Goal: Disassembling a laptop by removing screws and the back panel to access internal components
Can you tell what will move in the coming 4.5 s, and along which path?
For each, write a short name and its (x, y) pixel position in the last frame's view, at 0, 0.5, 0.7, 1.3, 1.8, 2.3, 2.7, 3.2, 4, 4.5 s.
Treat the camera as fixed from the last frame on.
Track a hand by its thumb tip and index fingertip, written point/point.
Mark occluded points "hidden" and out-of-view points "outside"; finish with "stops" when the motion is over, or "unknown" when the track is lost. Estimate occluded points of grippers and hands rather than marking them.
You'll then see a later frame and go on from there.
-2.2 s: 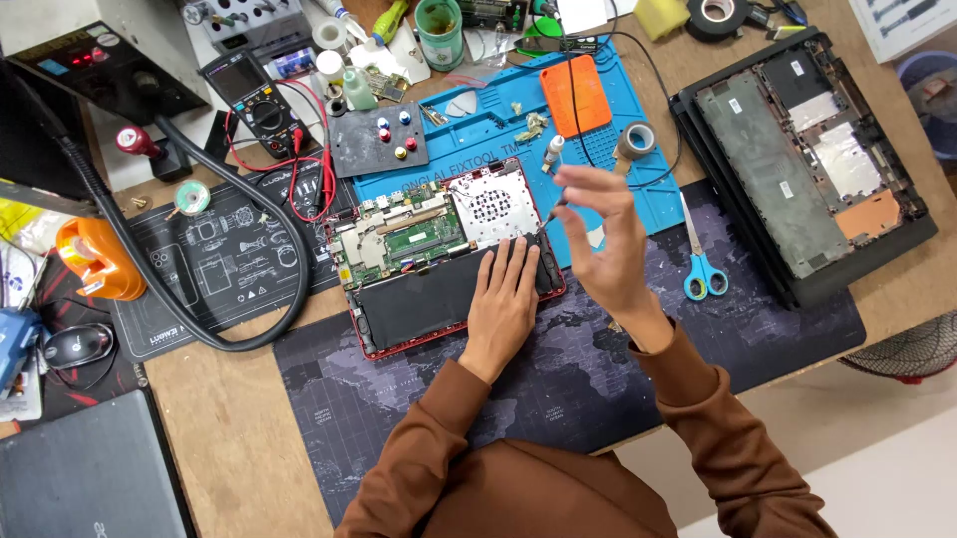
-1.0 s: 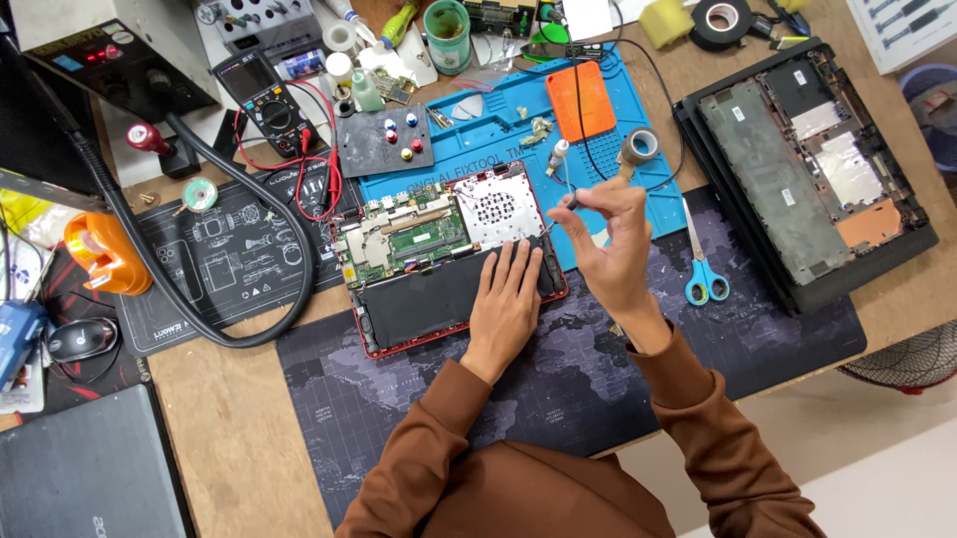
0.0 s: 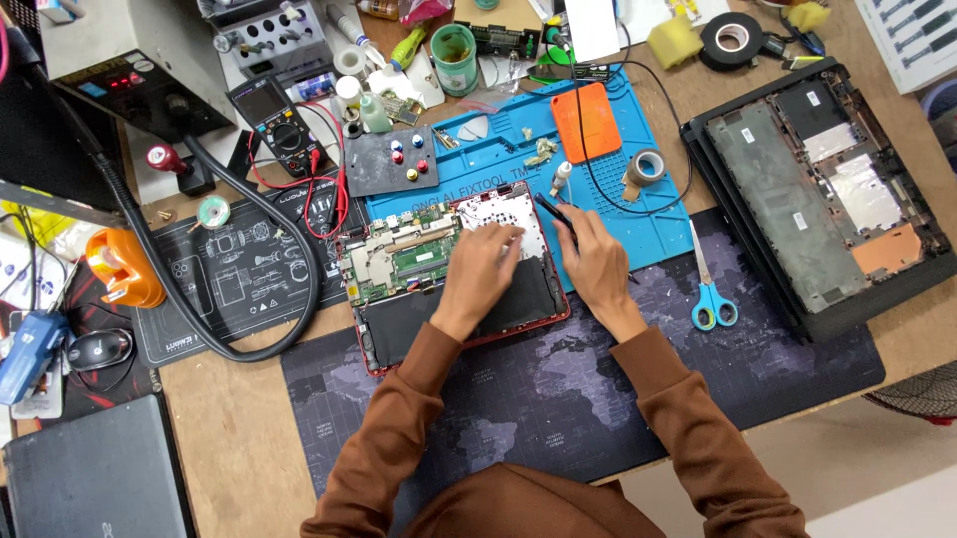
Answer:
dark-handled screwdriver: (568, 227) (567, 225) (567, 227) (567, 229) (539, 246) (429, 284) (377, 306) (374, 305) (318, 306) (312, 315)
left hand: (520, 243)/(525, 238) (470, 165)/(467, 159) (471, 165)/(469, 165) (472, 170)/(466, 172) (374, 249)/(379, 254) (327, 294)/(336, 298) (327, 306)/(337, 308) (323, 310)/(334, 312) (376, 328)/(337, 290) (377, 328)/(338, 287)
right hand: (556, 222)/(558, 209) (560, 222)/(561, 218) (561, 221)/(561, 219) (552, 221)/(557, 214) (533, 245)/(533, 234) (420, 290)/(429, 278) (375, 306)/(380, 298) (375, 305)/(380, 296) (333, 308)/(318, 288) (313, 322)/(310, 303)

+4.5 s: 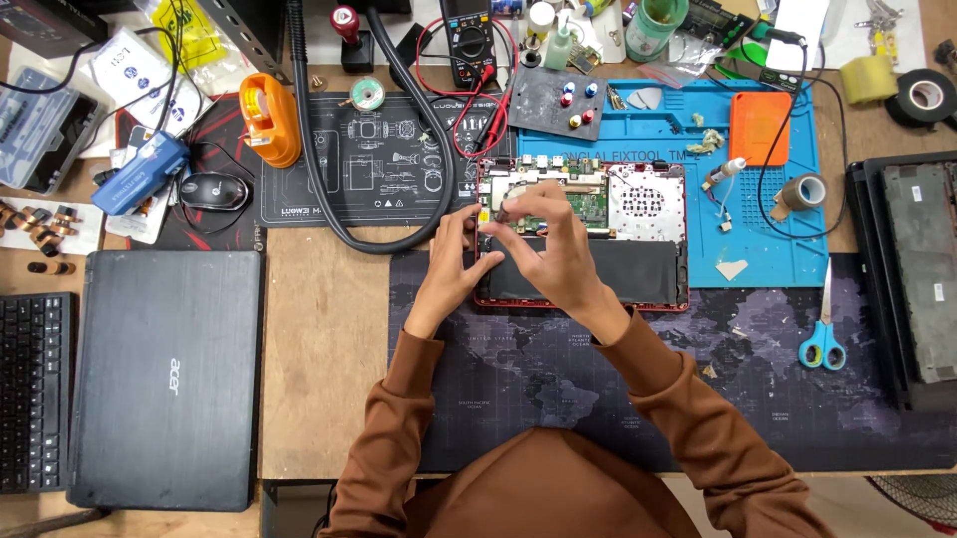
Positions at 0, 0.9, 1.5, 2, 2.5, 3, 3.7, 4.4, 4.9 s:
dark-handled screwdriver: (501, 217) (485, 218) (494, 231) (512, 234) (504, 236) (849, 201) (871, 250) (899, 288) (899, 288)
open red laptop with exposed motherboard: (582, 236) (582, 236) (582, 236) (582, 236) (582, 236) (582, 236) (582, 236) (577, 241) (550, 277)
left hand: (504, 259)/(479, 207) (503, 257)/(489, 243) (505, 257)/(489, 241) (503, 257)/(487, 240) (500, 257)/(485, 239) (546, 253)/(531, 216) (547, 221)/(532, 199) (516, 218)/(507, 200) (498, 256)/(480, 239)
right hand: (492, 225)/(512, 202) (499, 217)/(520, 206) (496, 209)/(513, 194) (488, 213)/(501, 200) (475, 215)/(483, 198) (636, 190)/(674, 152) (773, 244)/(791, 230) (680, 237)/(691, 233) (660, 267)/(670, 269)

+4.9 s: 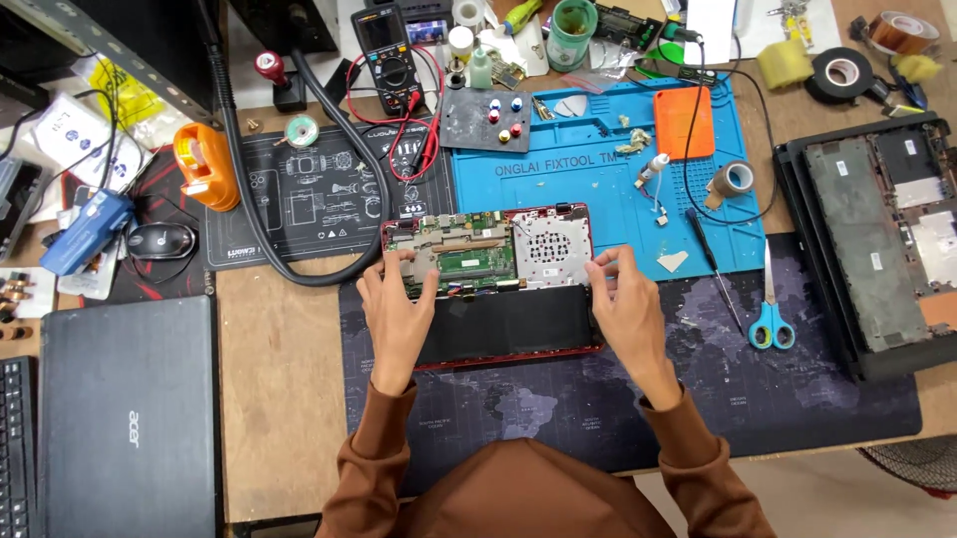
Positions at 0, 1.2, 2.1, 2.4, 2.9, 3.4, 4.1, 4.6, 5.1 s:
small white glue bottle: (652, 169) (655, 182) (622, 153) (648, 161) (645, 157) (652, 155) (647, 161) (661, 174) (662, 186)
small wired connector part: (661, 218) (666, 225) (651, 168) (668, 175) (652, 181) hidden hidden (653, 213) (633, 217)
left hand: (433, 273)/(415, 259) (448, 263)/(430, 254) (447, 263)/(428, 255) (448, 263)/(429, 256) (447, 262)/(430, 255) (448, 260)/(430, 255) (448, 263)/(430, 256) (450, 263)/(431, 255) (453, 269)/(435, 257)
right hand: (589, 267)/(600, 267) (651, 225)/(669, 211) (650, 171)/(648, 160) (664, 178)/(661, 166) (647, 186)/(656, 149) (673, 177)/(662, 145) (657, 198)/(637, 144) (665, 221)/(670, 171) (641, 222)/(636, 218)

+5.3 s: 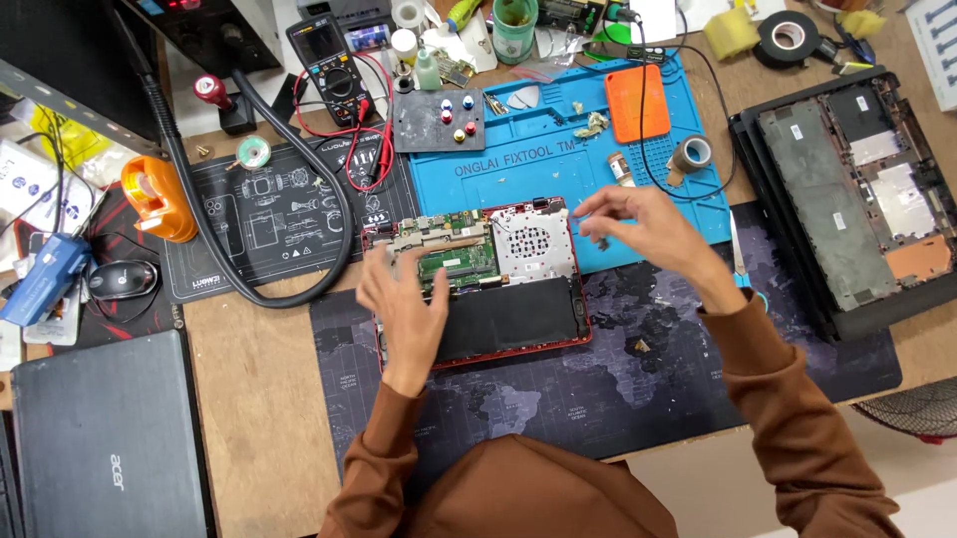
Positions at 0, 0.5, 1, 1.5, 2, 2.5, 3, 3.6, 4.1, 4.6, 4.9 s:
small wired connector part: (583, 224) (497, 241) (484, 224) (481, 215) (479, 214) (477, 214) (476, 214) (476, 216) (498, 210) (521, 204) (520, 206)
left hand: (440, 270)/(425, 258) (494, 246)/(496, 245) (473, 227)/(480, 233) (475, 223)/(472, 212) (475, 222)/(473, 215) (475, 221)/(472, 216) (472, 222)/(474, 217) (470, 223)/(475, 219) (478, 214)/(477, 210) (510, 213)/(512, 214) (507, 215)/(510, 216)
right hand: (583, 226)/(574, 220) (509, 257)/(500, 239) (493, 227)/(490, 222) (493, 210)/(489, 206) (490, 209)/(487, 207) (487, 210)/(484, 208) (485, 211)/(482, 211) (484, 210)/(483, 211) (558, 183)/(536, 165) (534, 208)/(529, 197) (530, 213)/(528, 205)

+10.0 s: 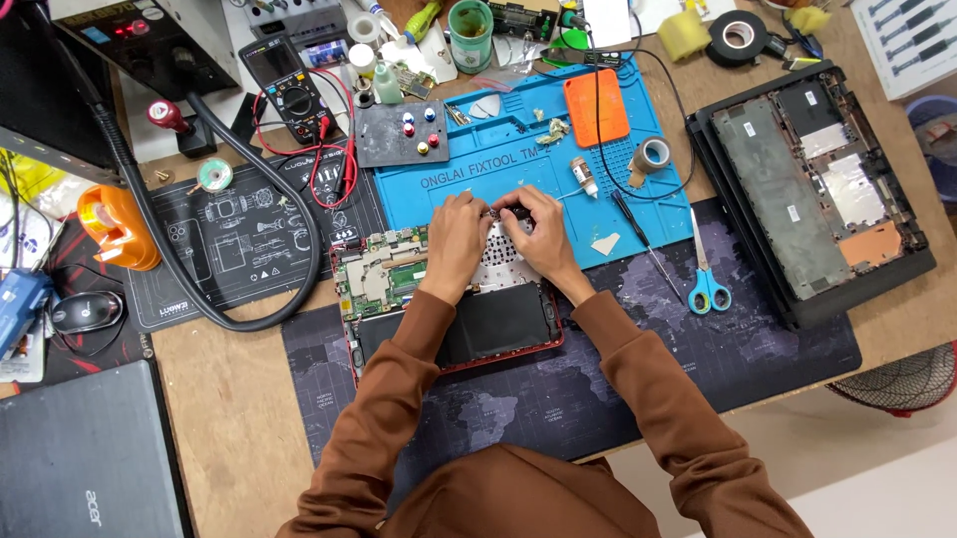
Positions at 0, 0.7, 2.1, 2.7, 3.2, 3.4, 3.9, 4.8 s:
black laptop back panel: (815, 187) (815, 187) (796, 150) (584, 176) (463, 255) (451, 272) (450, 270) (448, 228)
left hand: (488, 217)/(487, 214) (580, 215)/(577, 196) (670, 228)/(673, 202) (472, 204)/(472, 201) (377, 246)/(379, 246) (385, 257)/(378, 249) (374, 259)/(376, 252) (403, 270)/(379, 250)
right hand: (503, 210)/(492, 207) (633, 218)/(631, 203) (901, 178)/(926, 180) (707, 178)/(714, 174) (529, 238)/(534, 221) (498, 251)/(510, 225) (498, 251)/(508, 223) (404, 307)/(422, 230)

